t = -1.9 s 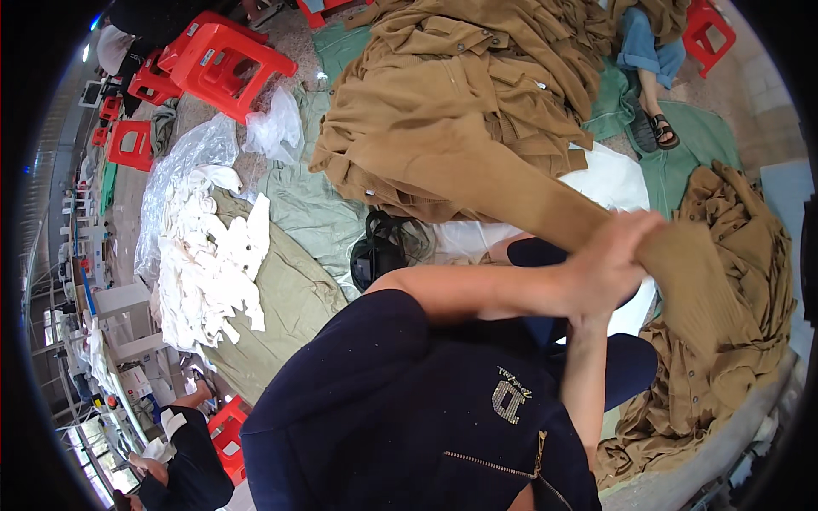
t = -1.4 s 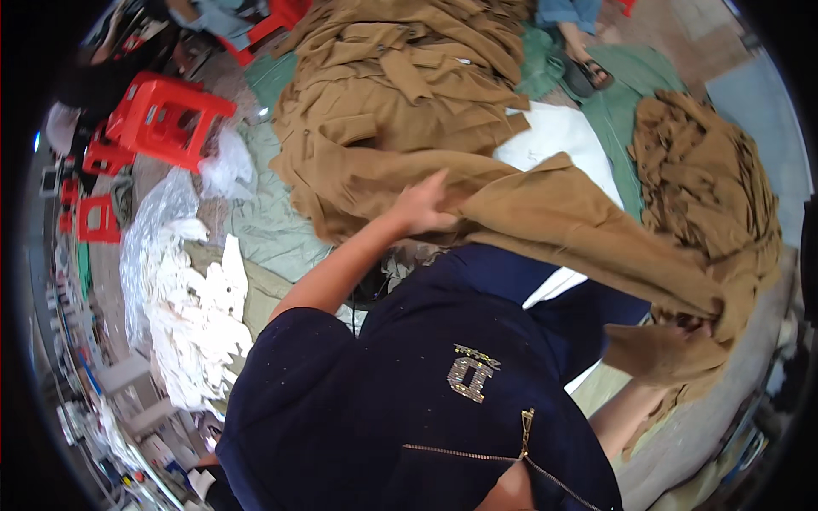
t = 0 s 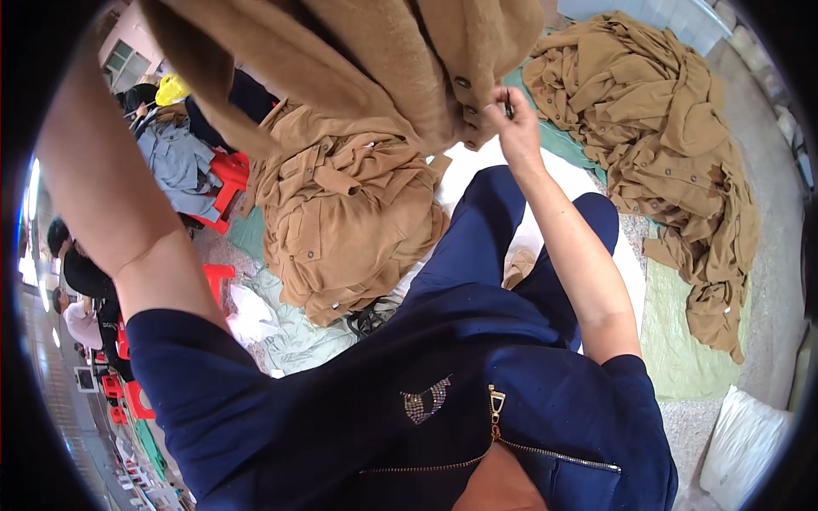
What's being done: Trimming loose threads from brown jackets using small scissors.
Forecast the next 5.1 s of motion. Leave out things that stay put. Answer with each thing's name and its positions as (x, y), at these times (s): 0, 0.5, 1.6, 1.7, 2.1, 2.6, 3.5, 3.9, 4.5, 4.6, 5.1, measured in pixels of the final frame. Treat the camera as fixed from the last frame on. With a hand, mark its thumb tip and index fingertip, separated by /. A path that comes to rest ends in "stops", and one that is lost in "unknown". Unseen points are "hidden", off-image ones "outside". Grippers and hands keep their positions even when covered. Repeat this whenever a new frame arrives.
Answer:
brown buttoned jacket: (371, 57) (503, 204) (548, 249) (553, 247) (548, 245) (547, 243) (543, 243) (537, 246) stops
small black scissors: (507, 107) (720, 242) hidden hidden (609, 344) (626, 331) (614, 333) (608, 324) (628, 321) (623, 325) (608, 328)
right hand: (483, 103)/(494, 92) (686, 221)/(685, 220) (622, 340)/(632, 339) (620, 341)/(631, 340) (605, 340)/(615, 336) (617, 326)/(631, 324) (607, 330)/(617, 318) (606, 318)/(616, 318) (619, 317)/(628, 313) (616, 325)/(626, 319) (603, 328)/(610, 327)

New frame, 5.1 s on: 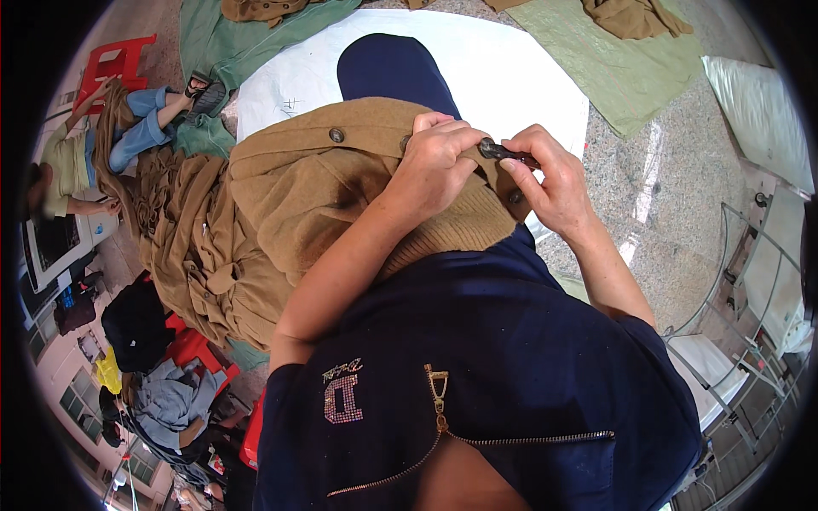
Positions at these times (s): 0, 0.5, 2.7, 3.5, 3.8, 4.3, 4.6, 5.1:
brown buttoned jacket: (348, 181) (347, 181) (348, 170) (374, 161) (292, 272) (167, 332) (255, 269) (242, 204)
small black scissors: (511, 155) (542, 133) hidden (734, 48) hidden hidden hidden hidden
left hand: (467, 156)/(485, 142) (452, 139)/(465, 125) (265, 243)/(260, 230) (249, 233)/(245, 224) (183, 276)/(180, 269) (103, 390)/(93, 373) unknown
right hand: (506, 162)/(512, 150) (529, 141)/(527, 129) outside (722, 36)/(719, 25) unknown

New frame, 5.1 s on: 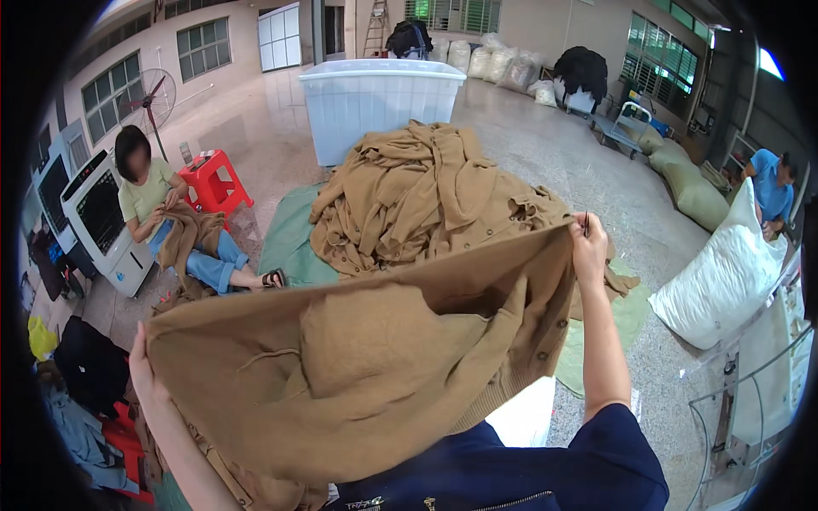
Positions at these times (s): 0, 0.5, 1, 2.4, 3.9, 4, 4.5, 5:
brown buttoned jacket: (371, 364) (388, 377) (361, 381) (352, 409) (421, 395) (416, 396) (381, 414) (368, 408)
small black scissors: (585, 225) (503, 317) (382, 419) hidden hidden hidden (367, 388) (372, 388)
left hand: (140, 318)/(155, 312) (336, 392)/(340, 385) (364, 429)/(357, 413) (254, 439)/(256, 436) (306, 417)/(304, 401) (300, 421)/(298, 405) (344, 405)/(335, 404) (343, 402)/(350, 409)
right hand: (574, 223)/(575, 216) (365, 406)/(347, 398) (371, 419)/(357, 402) (386, 416)/(368, 411) (315, 420)/(316, 411) (311, 424)/(310, 416) (354, 395)/(354, 392) (363, 392)/(353, 384)

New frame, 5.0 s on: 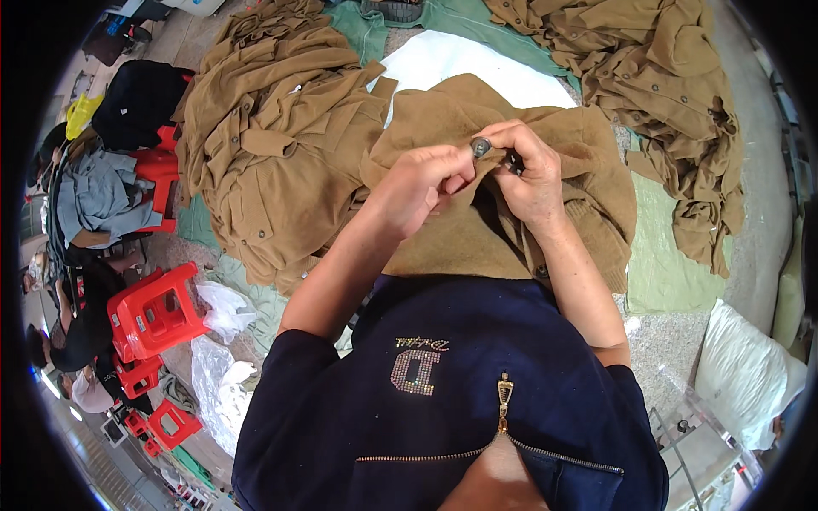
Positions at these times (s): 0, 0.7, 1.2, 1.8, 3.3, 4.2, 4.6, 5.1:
small black scissors: (513, 162) (509, 196) (506, 183) (500, 182) (446, 249) (519, 205) (494, 193) (524, 220)
left hand: (467, 160)/(469, 174) (457, 165)/(463, 170) (467, 170)/(471, 174) (454, 180)/(460, 183) (411, 225)/(413, 227) (445, 204)/(439, 188) (446, 193)/(443, 189) (401, 250)/(392, 235)
right hand: (495, 159)/(492, 144) (507, 182)/(500, 174) (512, 193)/(522, 172) (511, 192)/(517, 183) (454, 256)/(450, 242) (490, 211)/(504, 191) (471, 205)/(476, 192) (512, 228)/(519, 208)

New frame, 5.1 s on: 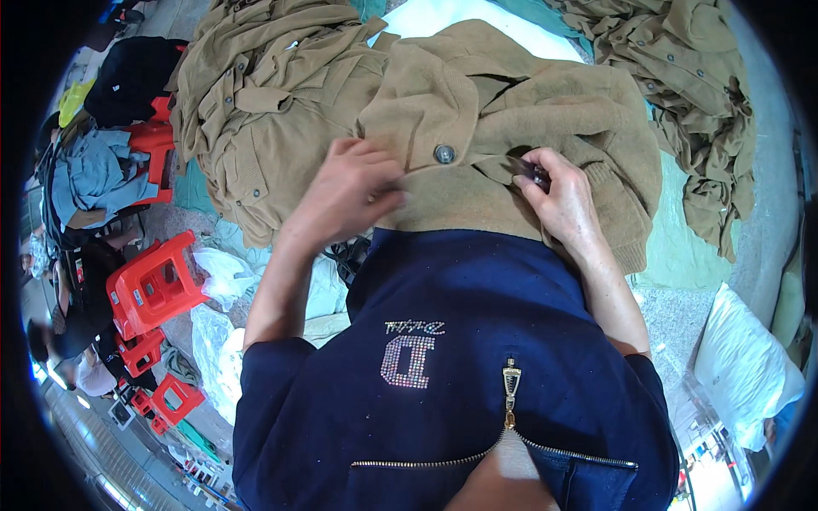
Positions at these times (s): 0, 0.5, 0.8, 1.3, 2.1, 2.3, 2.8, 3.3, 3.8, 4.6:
brown buttoned jacket: (505, 134) (529, 138) (526, 122) (515, 123) (516, 126) (512, 131) (533, 120) (524, 122) stops
small black scissors: (534, 172) (725, 167) (546, 189) (531, 150) (546, 151) (576, 183) (526, 243) (528, 211) (549, 174) (552, 164)
left hand: (401, 200)/(392, 184) (508, 99)/(490, 96) (528, 119)/(526, 125) (503, 152)/(501, 121) (476, 131)/(460, 124) (410, 153)/(400, 146) (514, 146)/(519, 129) (509, 177)/(513, 157) (501, 168)/(500, 137) (424, 127)/(421, 117)
right hand: (522, 180)/(530, 159) (709, 144)/(714, 127) (543, 164)/(545, 148) (506, 146)/(520, 117) (552, 160)/(550, 140) (582, 194)/(585, 179) (546, 205)/(546, 197) (534, 184)/(536, 171) (524, 165)/(533, 151) (559, 171)/(561, 152)

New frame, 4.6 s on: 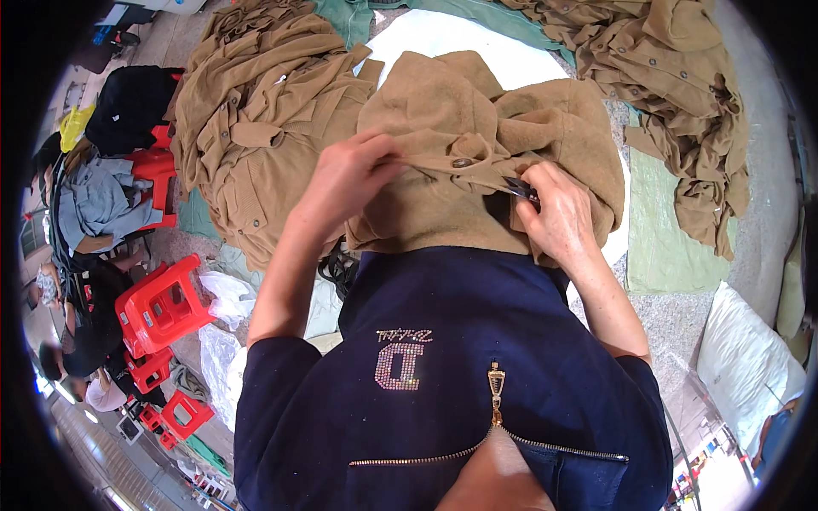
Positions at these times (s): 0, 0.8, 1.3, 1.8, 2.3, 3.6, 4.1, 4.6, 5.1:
small black scissors: (521, 190) (550, 208) (493, 231) (508, 196) (506, 215) (588, 71) (506, 165) (503, 167) (550, 160)
left hand: (398, 166)/(395, 157) (382, 189)/(375, 184) (466, 162)/(473, 160) (465, 212)/(464, 189) (445, 207)/(446, 201) (491, 176)/(486, 108) (482, 175)/(480, 115) (484, 178)/(482, 119) (474, 198)/(479, 142)
right hand: (529, 196)/(530, 178) (564, 218)/(564, 200) (497, 200)/(494, 185) (488, 201)/(487, 180) (488, 209)/(498, 200) (560, 82)/(562, 76) (515, 181)/(525, 162) (510, 181)/(514, 165) (554, 151)/(545, 139)

